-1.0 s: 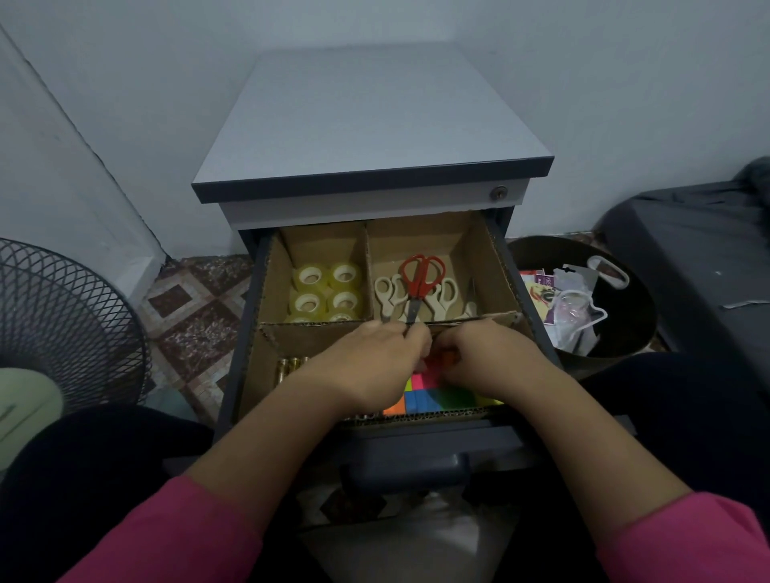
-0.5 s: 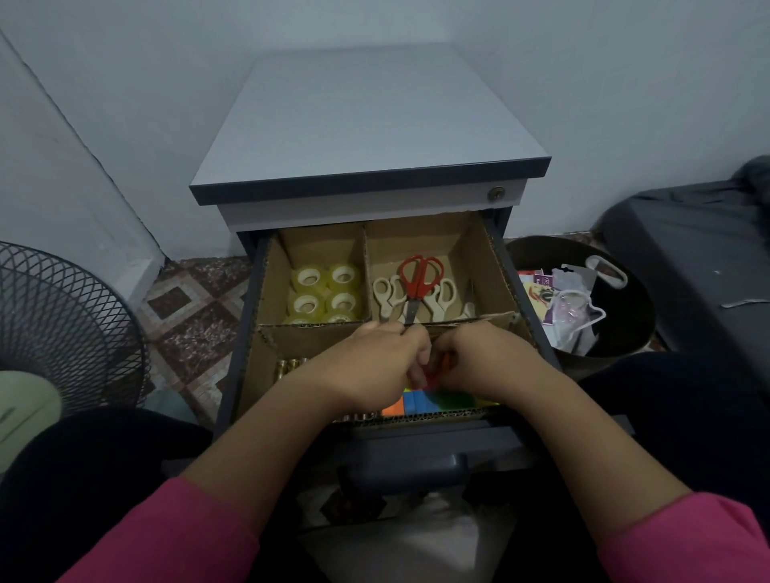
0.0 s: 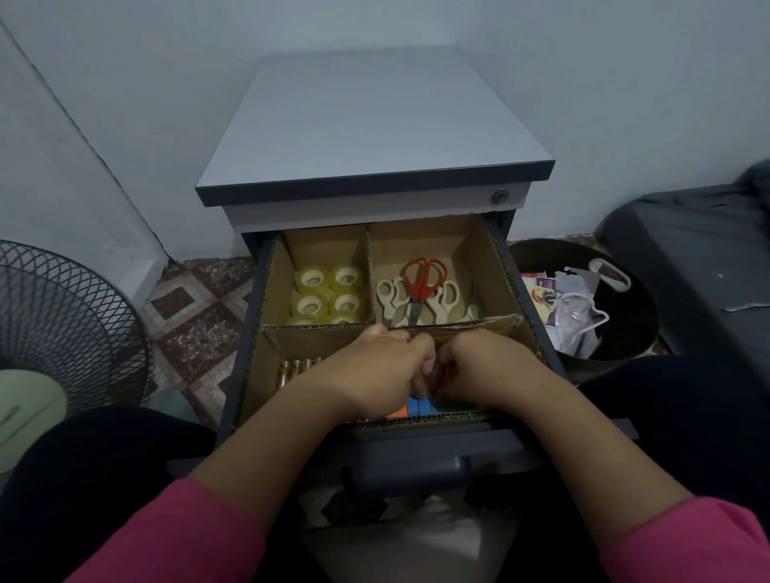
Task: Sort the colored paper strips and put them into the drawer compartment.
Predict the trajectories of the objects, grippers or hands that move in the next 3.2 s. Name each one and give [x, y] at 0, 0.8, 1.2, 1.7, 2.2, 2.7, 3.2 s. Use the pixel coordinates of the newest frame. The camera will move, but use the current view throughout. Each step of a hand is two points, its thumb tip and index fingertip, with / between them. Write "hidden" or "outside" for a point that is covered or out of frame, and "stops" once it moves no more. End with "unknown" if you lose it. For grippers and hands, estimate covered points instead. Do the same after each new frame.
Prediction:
gray drawer with cardboard dividers: [403, 452] [406, 449] [409, 452] [410, 422] [395, 333] [387, 284] [386, 256]
left hand: [398, 364]/[432, 371] [393, 447]/[366, 430] [386, 491]/[355, 442] [392, 451]/[365, 416] [381, 343]/[372, 296] [367, 287]/[360, 289] [349, 249]/[359, 243]
right hand: [431, 397]/[430, 384] [420, 438]/[410, 416] [443, 498]/[397, 427] [432, 455]/[392, 390] [414, 346]/[399, 311] [413, 296]/[398, 278] [415, 235]/[398, 235]

